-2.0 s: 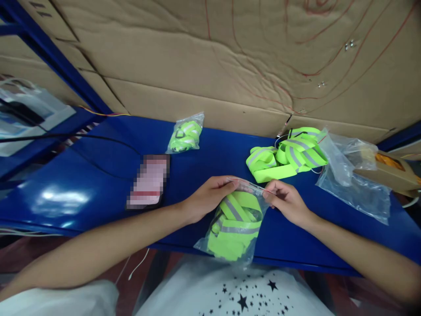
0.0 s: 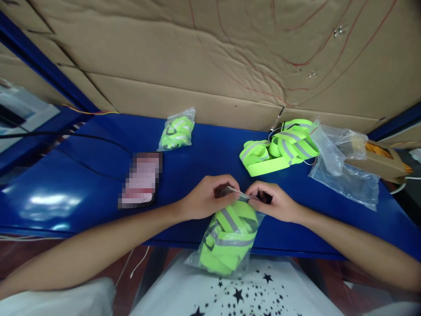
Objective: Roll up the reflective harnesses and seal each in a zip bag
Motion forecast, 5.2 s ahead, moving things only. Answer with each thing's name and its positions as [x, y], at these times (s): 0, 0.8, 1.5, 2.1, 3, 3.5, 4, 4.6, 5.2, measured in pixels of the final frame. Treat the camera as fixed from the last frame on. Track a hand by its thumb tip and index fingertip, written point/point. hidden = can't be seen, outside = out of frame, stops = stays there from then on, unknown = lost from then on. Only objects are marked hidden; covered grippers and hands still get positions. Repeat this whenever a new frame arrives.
zip bag with rolled neon harness: [228, 235] [227, 230] [228, 236] [229, 236] [205, 128] stops
neon reflective harness with black buckle: [262, 158] [262, 158] [262, 158] [262, 158] [262, 158] [262, 158] [262, 158] [246, 174] [240, 193]
left hand: [242, 196]/[240, 196] [236, 189]/[239, 187] [244, 197]/[243, 200] [244, 198]/[244, 200] [215, 152]/[204, 118] [225, 177]/[231, 161] [226, 180]/[232, 166] [236, 202]/[244, 165] [230, 217]/[247, 170]
right hand: [249, 202]/[248, 201] [255, 200]/[256, 201] [254, 202]/[256, 202] [249, 201]/[251, 202] [313, 166]/[281, 169] unknown

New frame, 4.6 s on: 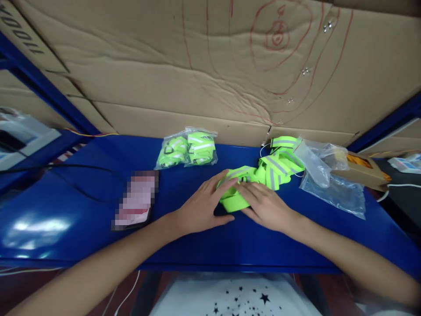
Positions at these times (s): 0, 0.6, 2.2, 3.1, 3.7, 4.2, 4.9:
neon reflective harness with black buckle: [239, 189] [234, 208] [230, 218] [225, 217] [228, 213] [234, 206] [236, 196]
left hand: [231, 217]/[237, 180] [225, 233]/[239, 185] [212, 174]/[195, 194] [227, 211]/[239, 196] [230, 216]/[244, 200] [215, 192]/[233, 178] [225, 196]/[237, 187]
right hand: [240, 206]/[234, 184] [245, 207]/[237, 185] [259, 252]/[247, 231] [259, 253]/[250, 254] [259, 241]/[247, 229] [287, 239]/[289, 246] [280, 226]/[295, 234]

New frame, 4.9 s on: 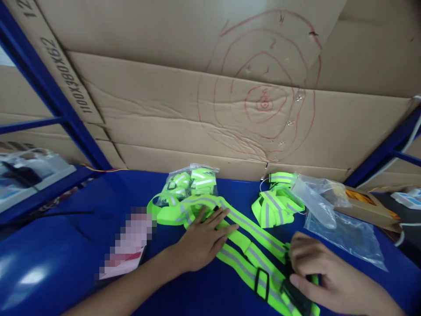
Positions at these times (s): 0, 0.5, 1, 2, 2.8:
neon reflective harness with black buckle: [237, 237] [233, 225] [222, 224] [292, 241] [285, 250]
left hand: [225, 237]/[238, 226] [230, 245]/[237, 221] [227, 248]/[234, 232] [240, 308]/[241, 253] [242, 276]/[247, 250]
right hand: [287, 278]/[306, 290] [270, 274]/[253, 244] [283, 240]/[287, 213] [290, 257]/[279, 247] [250, 263]/[240, 237]

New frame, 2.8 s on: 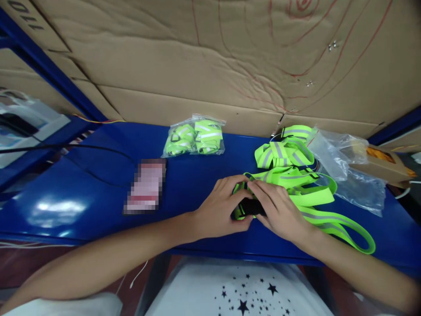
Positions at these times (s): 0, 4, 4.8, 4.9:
neon reflective harness with black buckle: [293, 197] [269, 204] [259, 211] [260, 211]
left hand: [249, 215]/[255, 196] [234, 168]/[244, 141] [266, 230]/[280, 178] [266, 229]/[280, 179]
right hand: [256, 206]/[248, 186] [337, 185]/[325, 161] [274, 197]/[260, 188] [275, 197]/[261, 189]

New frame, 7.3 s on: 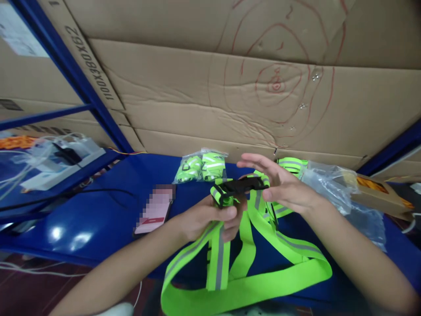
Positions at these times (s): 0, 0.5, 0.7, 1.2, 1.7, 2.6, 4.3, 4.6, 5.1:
neon reflective harness with black buckle: [243, 233] [242, 229] [239, 229] [238, 228] [238, 228] [233, 226] [247, 239] [247, 234] [247, 233]
left hand: [234, 211]/[244, 210] [240, 186]/[240, 192] [240, 189]/[242, 183] [242, 198]/[241, 186] [244, 202]/[247, 181] unknown
right hand: [257, 198]/[243, 158] [237, 187]/[239, 189] [239, 181]/[238, 179] [232, 190]/[227, 183] [236, 192]/[235, 182] [260, 215]/[242, 206] [254, 232]/[248, 230] [262, 229]/[251, 224] [268, 223]/[262, 189]

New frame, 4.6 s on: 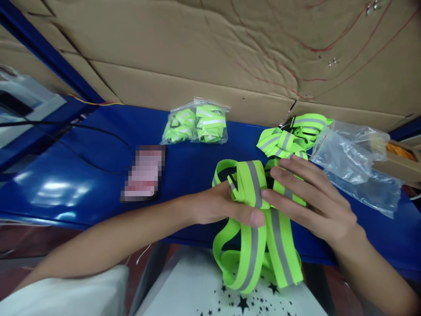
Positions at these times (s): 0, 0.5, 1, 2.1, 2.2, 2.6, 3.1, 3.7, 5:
neon reflective harness with black buckle: [258, 211] [256, 207] [265, 211] [333, 147] [329, 145] [342, 142] [344, 157] [259, 202] [251, 198]
left hand: [271, 225]/[285, 203] [269, 215]/[278, 201] [280, 218]/[276, 192] [242, 196]/[250, 189] [234, 174]/[242, 173] [211, 153]/[227, 143] [298, 206]/[313, 110] [283, 192]/[290, 211] [266, 174]/[260, 194]
right hand: [275, 202]/[263, 198] [286, 197]/[283, 152] [267, 207]/[265, 181] unknown

